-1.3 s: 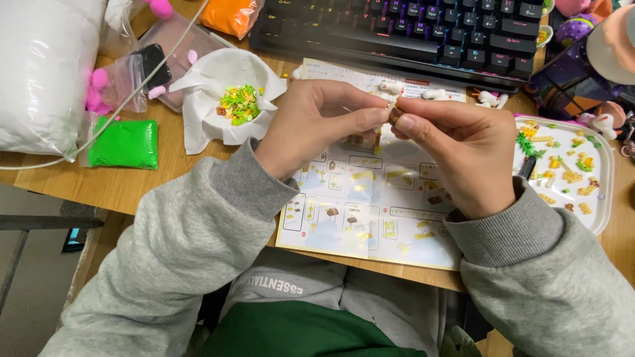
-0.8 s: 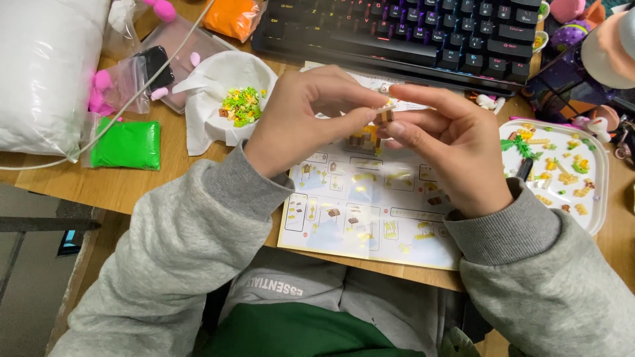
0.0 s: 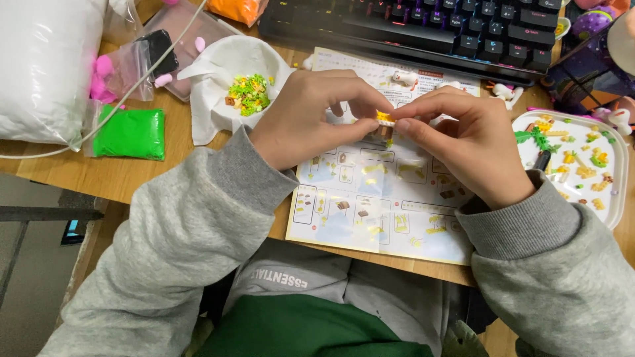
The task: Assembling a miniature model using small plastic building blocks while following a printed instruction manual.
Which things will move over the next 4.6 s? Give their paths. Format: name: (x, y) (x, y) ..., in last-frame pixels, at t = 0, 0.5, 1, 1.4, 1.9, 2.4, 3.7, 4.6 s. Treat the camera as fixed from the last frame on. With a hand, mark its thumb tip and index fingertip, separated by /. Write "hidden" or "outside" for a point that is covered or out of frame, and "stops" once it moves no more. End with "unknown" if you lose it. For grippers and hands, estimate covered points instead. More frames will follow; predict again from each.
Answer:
left hand: (379, 118)/(394, 113) (377, 120)/(389, 112) (374, 120)/(386, 114) (370, 131)/(391, 114) (375, 135)/(388, 116) (370, 121)/(369, 125) (370, 124)/(381, 107) (380, 130)/(383, 110)

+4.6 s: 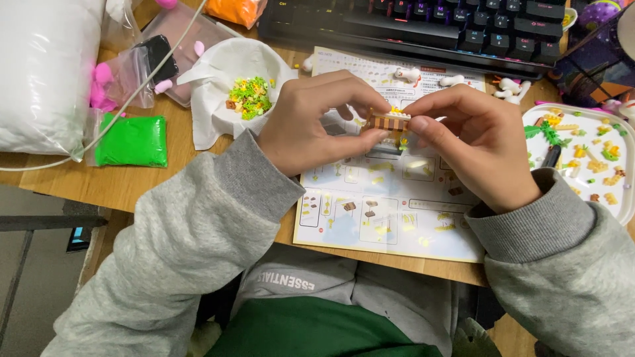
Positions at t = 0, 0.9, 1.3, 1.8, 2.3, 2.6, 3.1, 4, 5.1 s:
brown striped block roof with white and yellow top: (390, 120) (391, 112) (389, 110) (400, 115) (397, 118) (398, 120) (389, 120) (390, 101) (388, 115)
small block model with gray base and yellow posts: (388, 144) (388, 144) (388, 144) (388, 144) (388, 144) (388, 144) (388, 144) (393, 123) (389, 134)
left hand: (385, 131)/(387, 111) (390, 118)/(390, 91) (389, 116)/(393, 94) (387, 114)/(396, 110) (388, 115)/(394, 114) (389, 115)/(396, 114) (387, 130)/(393, 112) (392, 114)/(391, 97) (388, 127)/(393, 99)
right hand: (413, 121)/(409, 109) (399, 115)/(402, 105) (400, 112)/(399, 111) (409, 102)/(405, 101) (403, 105)/(400, 109) (403, 103)/(398, 110) (406, 112)/(398, 103) (406, 135)/(402, 90) (404, 109)/(400, 104)

